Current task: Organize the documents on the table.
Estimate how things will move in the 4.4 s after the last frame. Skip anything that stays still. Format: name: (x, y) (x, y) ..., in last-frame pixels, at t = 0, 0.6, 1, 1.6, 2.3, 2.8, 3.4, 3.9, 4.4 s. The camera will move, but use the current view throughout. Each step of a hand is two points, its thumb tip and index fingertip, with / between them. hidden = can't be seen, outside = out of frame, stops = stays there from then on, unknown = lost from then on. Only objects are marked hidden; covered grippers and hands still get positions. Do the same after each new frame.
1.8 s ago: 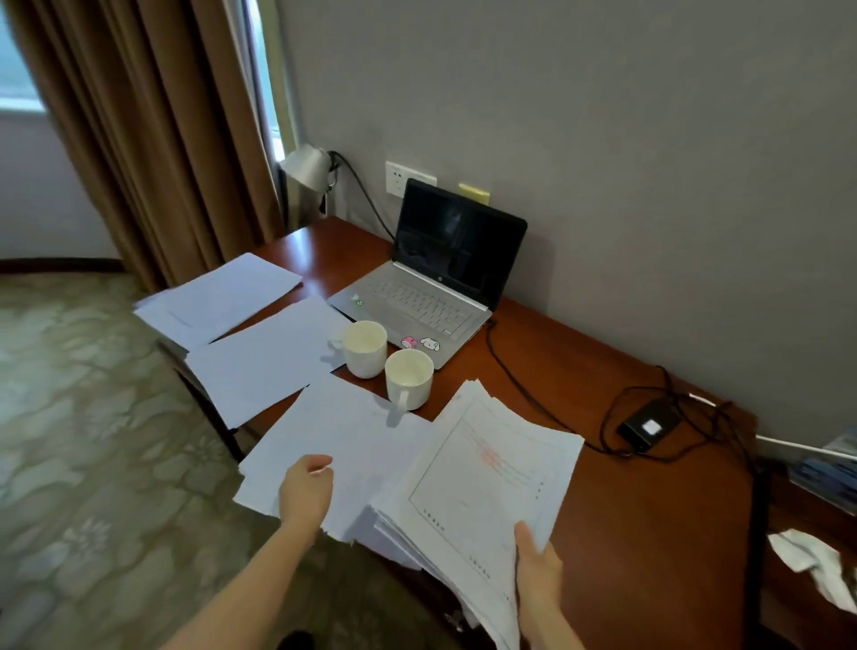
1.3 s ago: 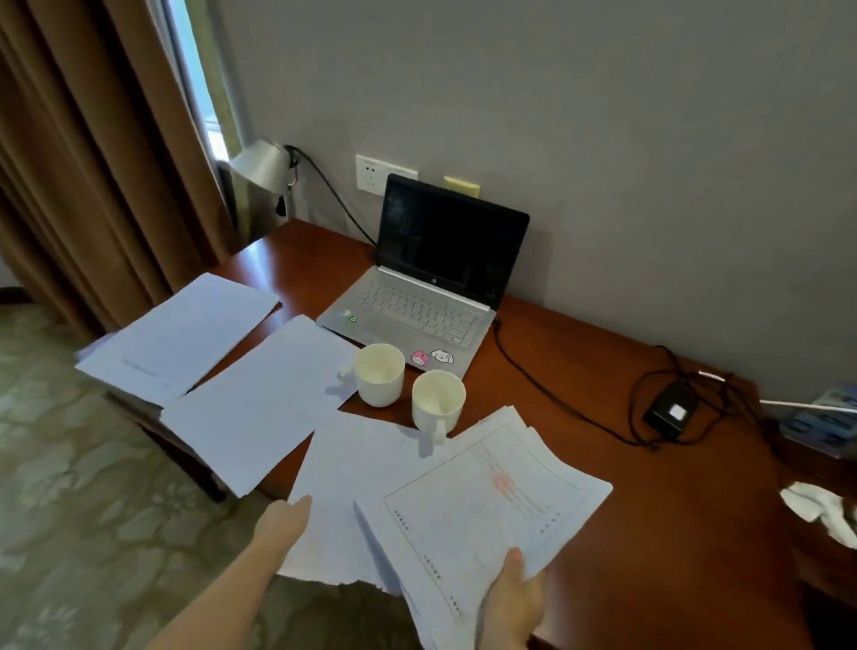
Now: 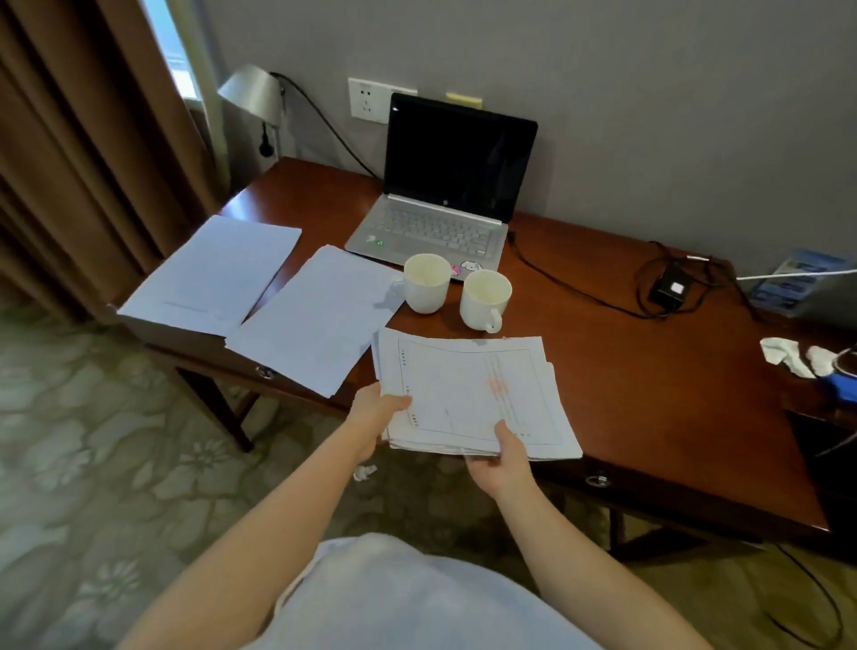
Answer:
paper stack with red stamp: (471, 394) (466, 396) (453, 383) (354, 221) (309, 312) (238, 261) (196, 268) (201, 273) (217, 160)
pile of blank white sheets: (321, 316) (321, 316) (321, 316) (300, 343) (372, 279) hidden hidden hidden hidden
white printed document: (214, 273) (214, 273) (214, 273) (214, 273) (214, 273) (214, 273) (214, 273) (268, 217) hidden
left hand: (408, 403)/(405, 387) (313, 378)/(312, 369) (265, 345)/(255, 356) (258, 342)/(265, 355) (262, 319)/(275, 307) (161, 269)/(167, 260) (148, 265)/(141, 263) (179, 244)/(182, 250) (166, 121)/(179, 122)
right hand: (486, 417)/(487, 410) (475, 432)/(481, 434) (466, 417)/(477, 422) (411, 233)/(413, 223) (367, 338)/(358, 346) (282, 280)/(302, 301) (259, 265)/(256, 268) (265, 246)/(270, 252) (264, 158)/(290, 179)

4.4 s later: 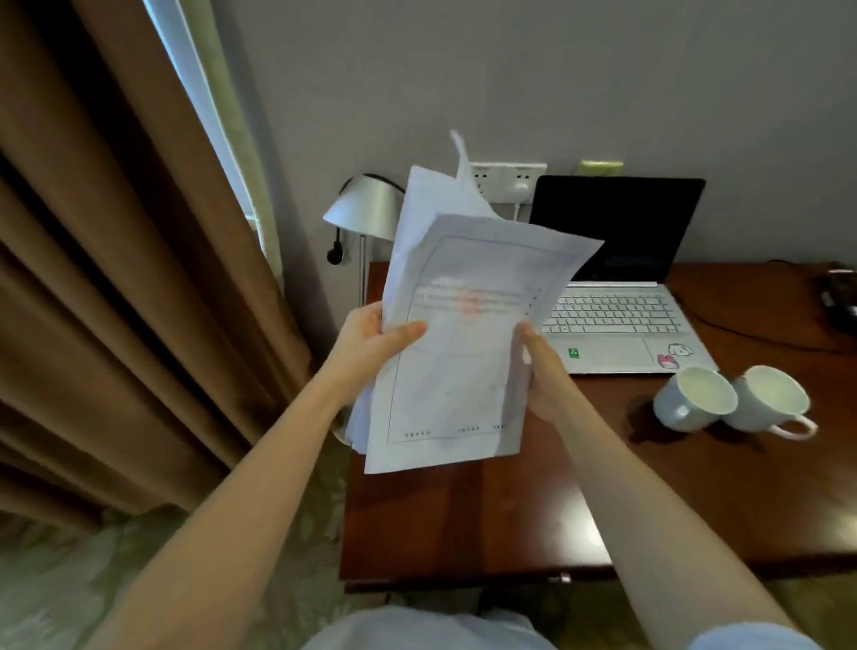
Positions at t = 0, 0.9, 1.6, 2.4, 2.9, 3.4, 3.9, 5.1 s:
paper stack with red stamp: (458, 342) (484, 328) (493, 271) (510, 345) (505, 362) (502, 369) (497, 372) (445, 447)
left hand: (424, 325)/(424, 314) (427, 343)/(423, 329) (434, 282)/(418, 262) (470, 300)/(450, 275) (423, 270)/(433, 287) (455, 355)/(441, 338) (453, 379)/(443, 354) (387, 478)/(378, 474)
right hand: (517, 322)/(503, 322) (569, 330)/(576, 318) (559, 292)/(547, 295) (564, 335)/(556, 304) (559, 367)/(556, 337) (534, 382)/(541, 360) (526, 397)/(534, 378) (506, 451)/(511, 423)

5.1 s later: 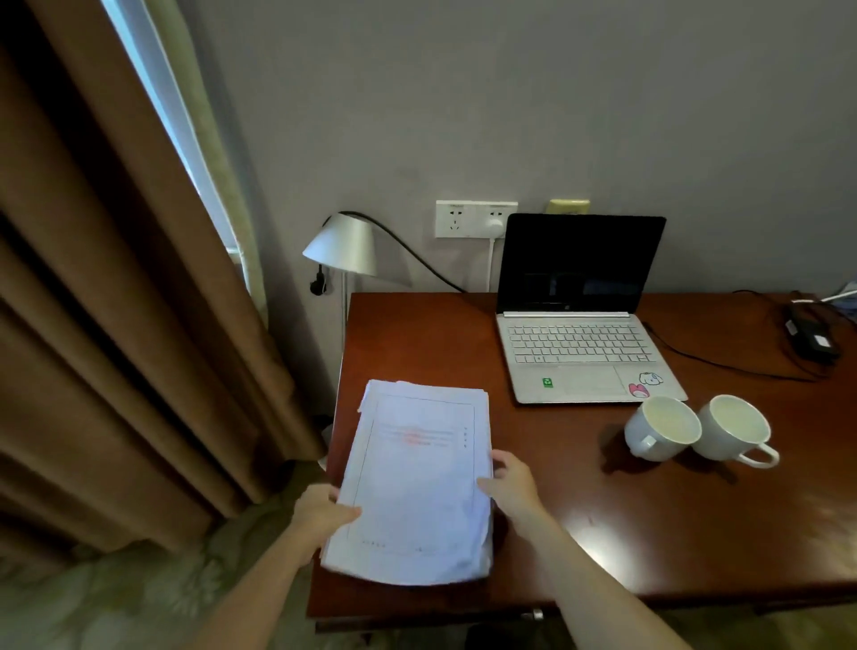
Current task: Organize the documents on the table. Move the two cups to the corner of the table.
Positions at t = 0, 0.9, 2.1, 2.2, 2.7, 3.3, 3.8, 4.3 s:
paper stack with red stamp: (416, 478) (402, 495) (435, 460) stops
white mug: (662, 429) (662, 429) (662, 427) (660, 427) (654, 421) (430, 331) (384, 318) (382, 304)
white mug: (731, 429) (731, 429) (709, 429) (709, 429) (705, 413) (484, 318) (430, 314) (423, 305)
left hand: (358, 510)/(350, 507) (346, 513)/(339, 505) (646, 416)/(626, 443) (642, 417)/(629, 447) (635, 426)/(635, 442) (413, 330)/(404, 345) (373, 316)/(366, 330) (371, 304)/(372, 324)
right hand: (478, 482)/(484, 454) (457, 495)/(456, 459) (748, 431)/(746, 437) (745, 432)/(740, 439) (741, 422)/(737, 419) (507, 318)/(499, 309) (441, 312)/(445, 302) (431, 304)/(435, 297)

